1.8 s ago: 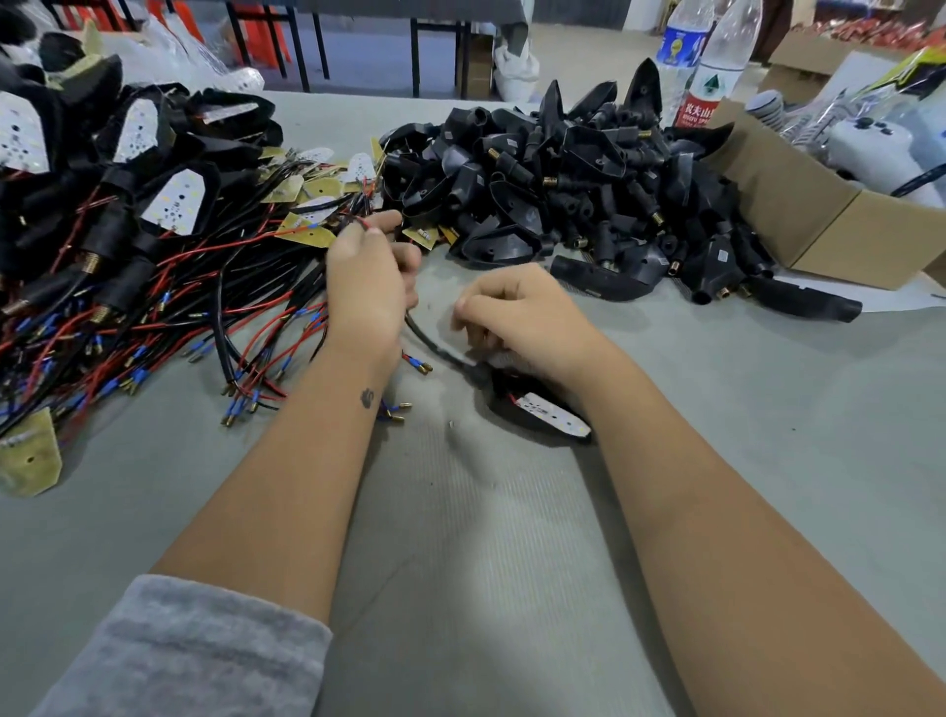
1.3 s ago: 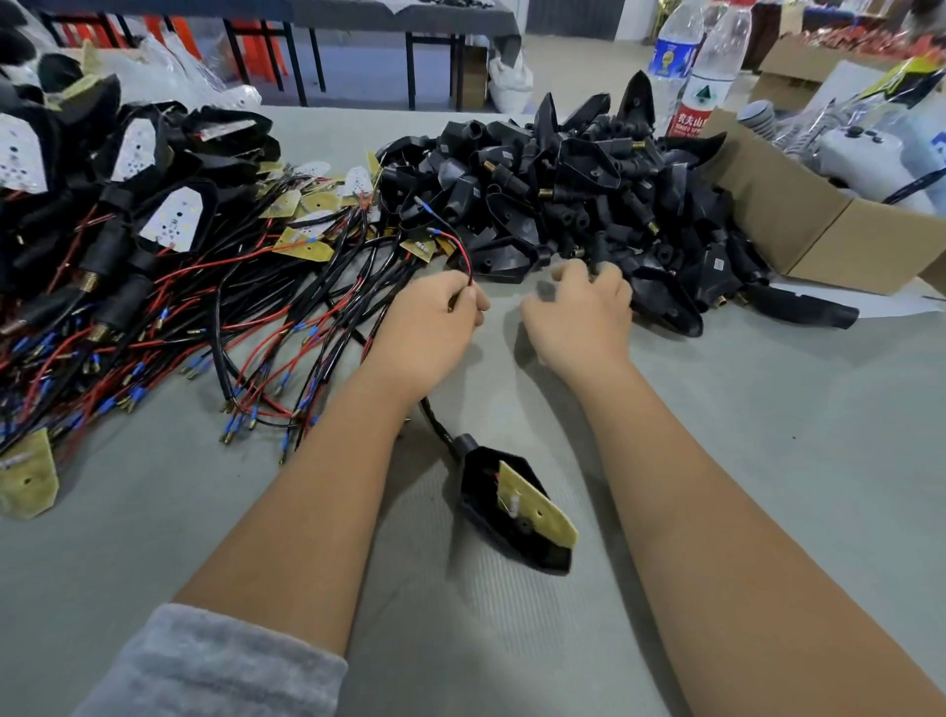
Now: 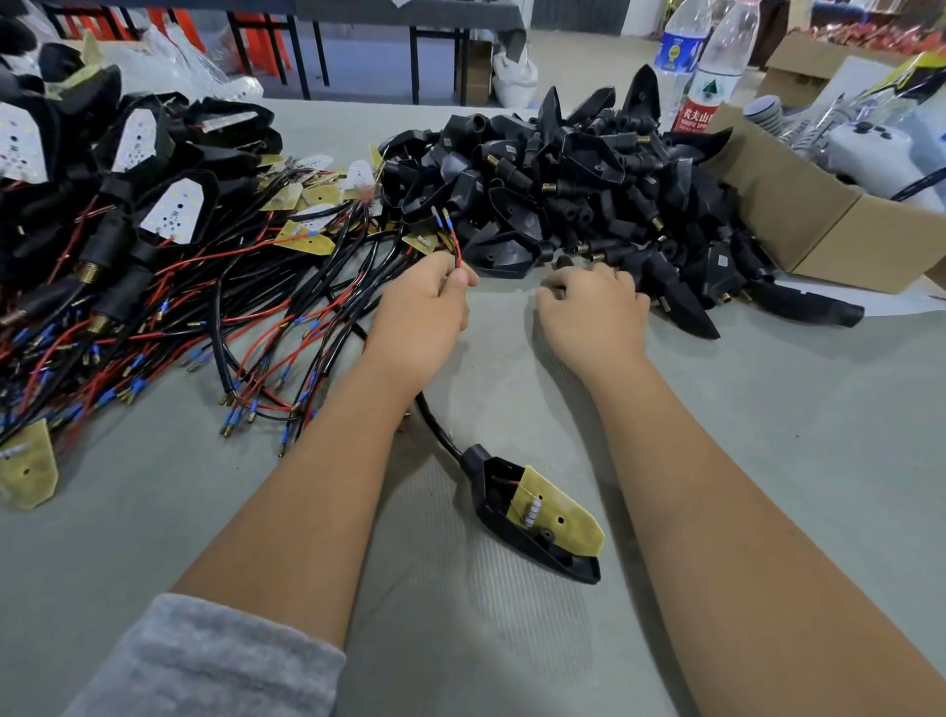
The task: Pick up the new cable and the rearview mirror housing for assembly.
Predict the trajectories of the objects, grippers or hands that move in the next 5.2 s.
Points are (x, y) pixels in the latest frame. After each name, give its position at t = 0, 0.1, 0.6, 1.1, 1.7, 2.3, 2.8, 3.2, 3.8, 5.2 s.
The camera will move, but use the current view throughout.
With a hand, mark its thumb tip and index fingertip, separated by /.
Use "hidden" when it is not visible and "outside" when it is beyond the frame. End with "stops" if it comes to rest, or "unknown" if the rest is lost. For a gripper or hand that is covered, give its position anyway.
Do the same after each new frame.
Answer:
black rubber stem with brass thread: hidden hidden (509, 259) (496, 272) (536, 255) (543, 256) (535, 248) (527, 260) (470, 274) (469, 262)
left hand: (454, 268)/(475, 286) (457, 265)/(472, 280) (486, 286)/(497, 306) (463, 261)/(478, 275) (482, 261)/(478, 266) (492, 274)/(487, 279) (484, 280)/(479, 283) (475, 266)/(479, 272) (441, 250)/(468, 254) (439, 241)/(468, 265)
right hand: (549, 285)/(551, 280) (549, 286)/(537, 270) (523, 228)/(515, 243) (508, 241)/(501, 260) (550, 241)/(527, 249) (555, 244)/(537, 259) (553, 233)/(544, 240) (544, 239)/(540, 245) (481, 261)/(484, 271) (476, 270)/(499, 254)

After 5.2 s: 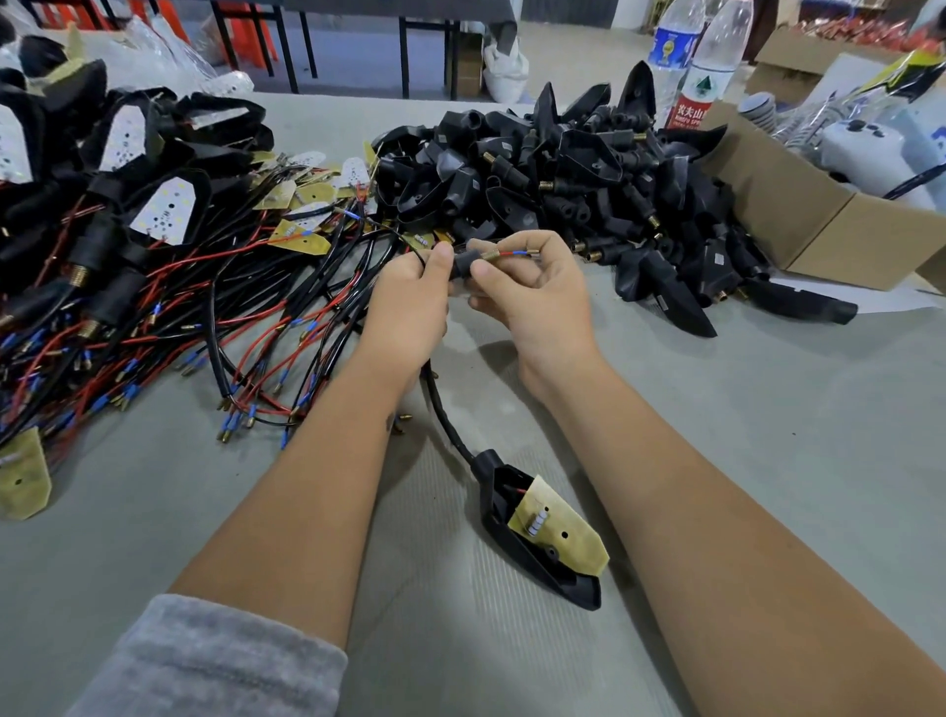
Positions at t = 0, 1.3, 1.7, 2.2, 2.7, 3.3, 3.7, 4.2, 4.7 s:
black mirror housing with wired LED board: (540, 535) (517, 507) (532, 524) (537, 528) (540, 528) (547, 538) (549, 542) (556, 544) (557, 544)
black rubber stem with brass thread: (469, 263) (497, 275) (500, 258) (505, 256) (501, 265) (499, 266) (506, 264) (498, 264) (497, 264)
left hand: (438, 241)/(468, 266) (413, 229)/(446, 231) (429, 241)/(467, 246) (460, 270)/(480, 282) (464, 275)/(467, 278) (452, 264)/(466, 289) (451, 260)/(461, 291) (448, 257)/(457, 273) (449, 261)/(465, 268)
right hand: (475, 271)/(498, 254) (525, 266)/(540, 260) (527, 256)/(542, 249) (531, 253)/(541, 248) (528, 258)/(541, 252) (529, 259)/(542, 253) (532, 256)/(545, 253) (526, 258)/(542, 249) (525, 255)/(540, 243)

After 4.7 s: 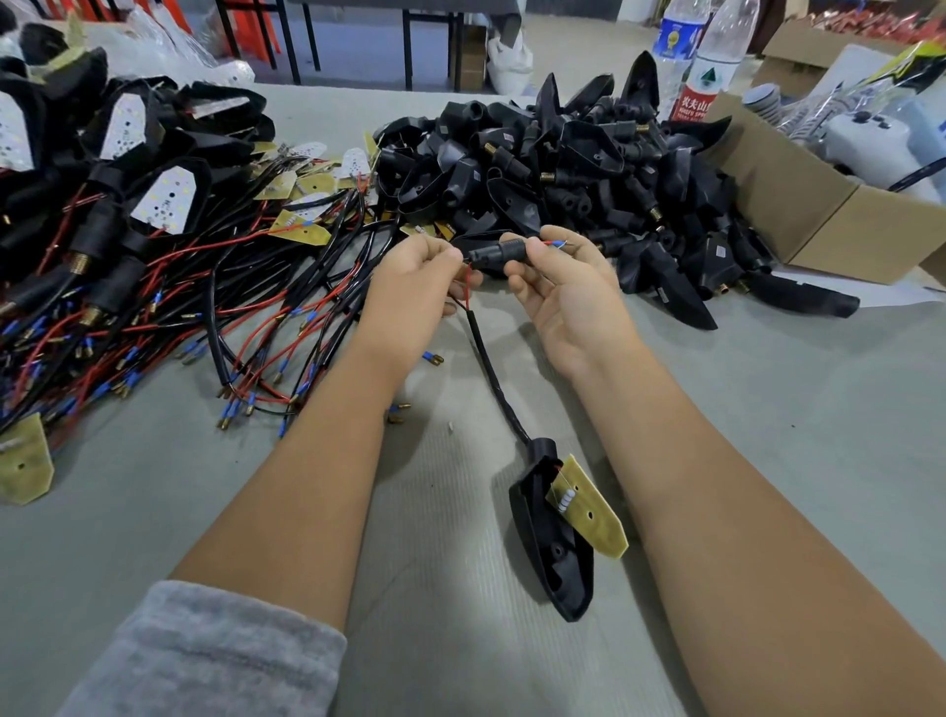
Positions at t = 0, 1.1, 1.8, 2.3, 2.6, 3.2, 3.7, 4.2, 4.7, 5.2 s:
black mirror housing with wired LED board: (554, 534) (570, 541) (467, 494) (420, 504) (419, 505) (417, 508) (419, 467) stops
black rubber stem with brass thread: (497, 254) (495, 232) (521, 235) (517, 252) (521, 254) (499, 257) (514, 255) stops
left hand: (449, 251)/(465, 258) (462, 247)/(481, 266) (459, 247)/(475, 272) (477, 265)/(472, 284) (455, 272)/(466, 257) (452, 245)/(476, 245) (485, 263)/(493, 293) (474, 258)/(486, 292) (473, 273)/(492, 293) (479, 264)/(494, 293)
right hand: (525, 246)/(540, 233) (514, 230)/(515, 214) (548, 221)/(527, 217) (515, 240)/(519, 236) (504, 248)/(513, 247) (480, 258)/(483, 256) (516, 246)/(518, 248) (506, 252)/(511, 248) (510, 244)/(507, 256) (497, 248)/(492, 263)

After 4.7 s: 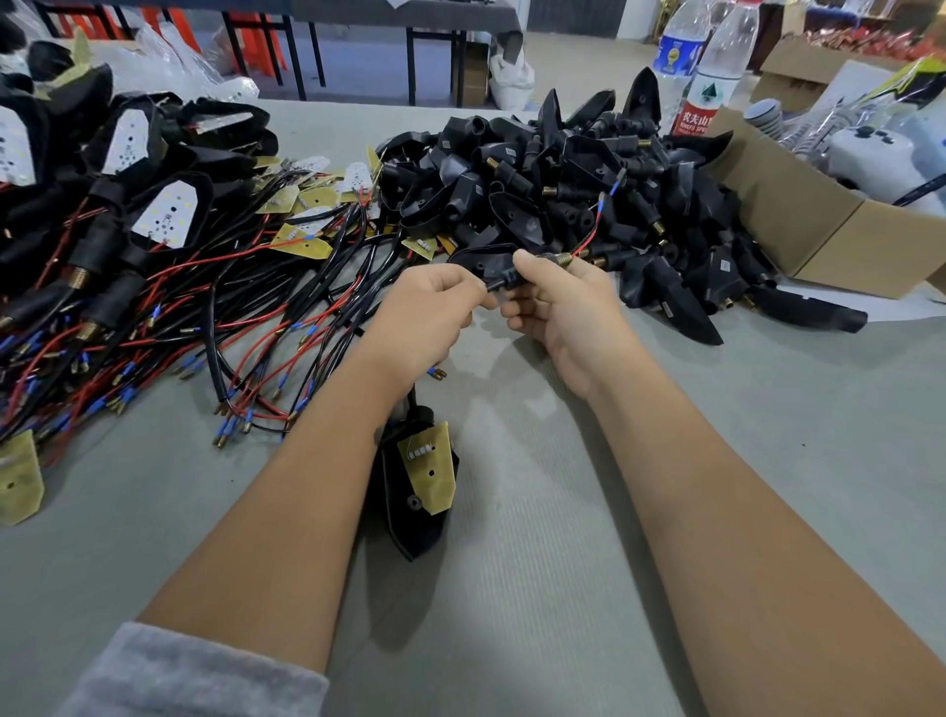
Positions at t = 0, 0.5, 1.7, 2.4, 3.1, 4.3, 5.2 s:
black mirror housing with wired LED board: (418, 485) (418, 486) (424, 432) (443, 423) (433, 410) (440, 352) (480, 259)
black rubber stem with brass thread: (513, 273) (515, 274) (539, 255) (500, 280) (508, 289) (508, 267) (582, 263)
left hand: (475, 288)/(494, 308) (481, 278)/(496, 308) (482, 280)/(505, 303) (489, 259)/(486, 296) (495, 283)/(507, 309) (458, 250)/(473, 258) (480, 282)/(479, 271)
right hand: (513, 258)/(509, 271) (499, 263)/(494, 278) (530, 245)/(530, 251) (492, 259)/(493, 284) (576, 228)/(554, 252) (466, 289)/(487, 260) (538, 250)/(561, 254)

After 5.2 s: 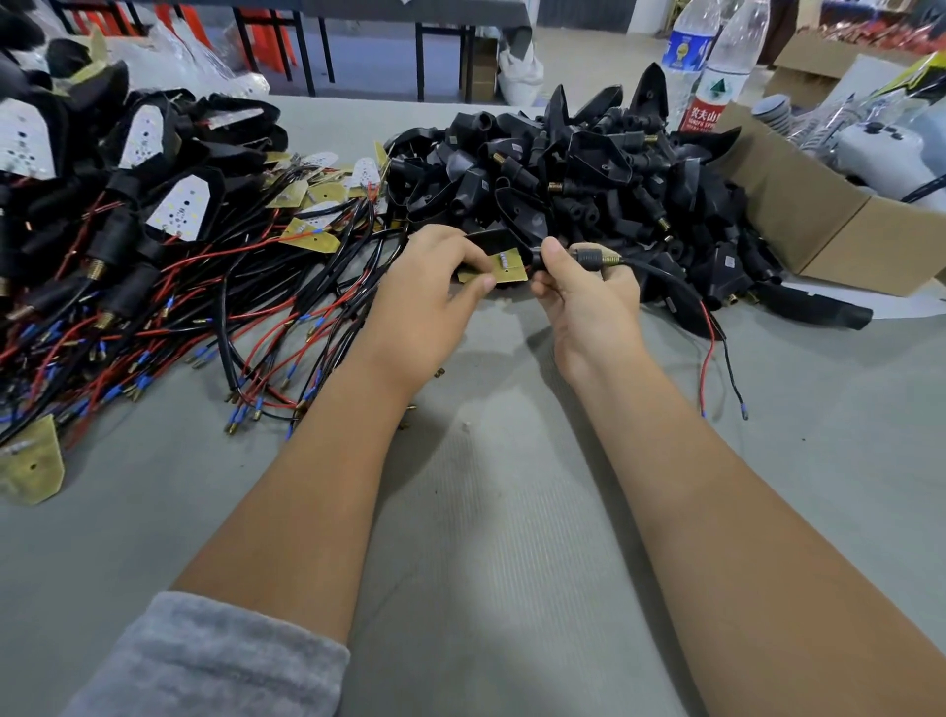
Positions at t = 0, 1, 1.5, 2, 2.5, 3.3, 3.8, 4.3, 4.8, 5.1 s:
black mirror housing with wired LED board: (485, 254) (459, 254) (377, 237) (81, 60) (87, 102) (95, 165) stops
black rubber stem with brass thread: (585, 259) (569, 251) (472, 270) (127, 200) (96, 222) (47, 257) stops
black cable with yellow LED board: hidden hidden hidden hidden hidden (364, 391) (498, 273) (497, 256) (509, 247) (527, 266)
left hand: (485, 277)/(483, 265) (462, 238)/(412, 219) (375, 206)/(385, 222) (117, 105)/(102, 87) (32, 62)/(5, 20) (396, 227)/(390, 235) (483, 292)/(507, 271) (434, 294)/(449, 312) (445, 275)/(436, 300) (483, 282)/(481, 304)
right hand: (542, 245)/(565, 250) (526, 245)/(551, 245) (459, 275)/(454, 263) (143, 249)/(93, 175) (248, 296)/(227, 288) (455, 288)/(438, 301) (570, 226)/(554, 236) (589, 221)/(569, 221) (545, 222)/(521, 229) (512, 238)/(487, 240)

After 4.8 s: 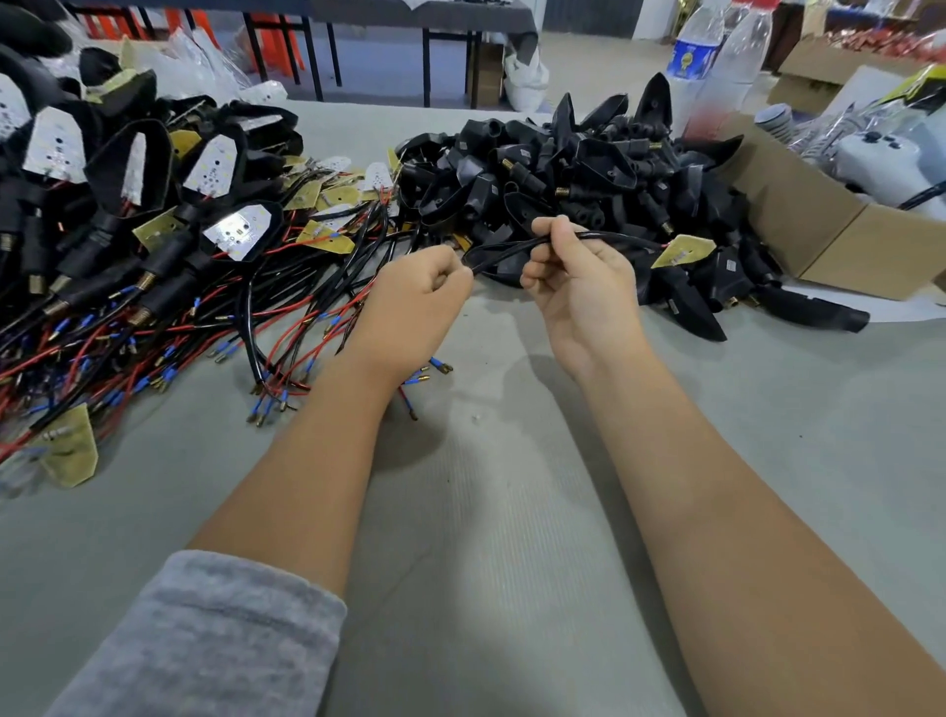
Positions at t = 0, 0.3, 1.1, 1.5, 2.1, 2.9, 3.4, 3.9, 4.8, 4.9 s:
black cable with yellow LED board: (517, 248) (535, 267) (559, 259) (576, 252) (663, 270) (645, 300) (632, 308) (644, 315) (663, 302) (663, 301)
empty black mirror housing: (500, 265) (500, 265) (476, 305) (479, 314) (481, 328) (481, 297) (485, 264) (480, 244) (491, 259) (492, 263)
left hand: (455, 275)/(447, 299) (492, 281)/(490, 303) (460, 285)/(474, 253) (451, 263)/(475, 270) (486, 311)/(481, 247) (463, 272)/(464, 240) (449, 265)/(459, 246) (424, 238)/(439, 223) (449, 239)/(475, 231) (465, 234)/(493, 239)
right hand: (553, 224)/(530, 232) (521, 240)/(496, 241) (522, 236)/(484, 289) (581, 228)/(549, 244) (553, 230)/(533, 250) (516, 261)/(507, 267) (512, 264)/(508, 259) (493, 276)/(487, 274) (520, 255)/(517, 248) (518, 253)/(519, 247)

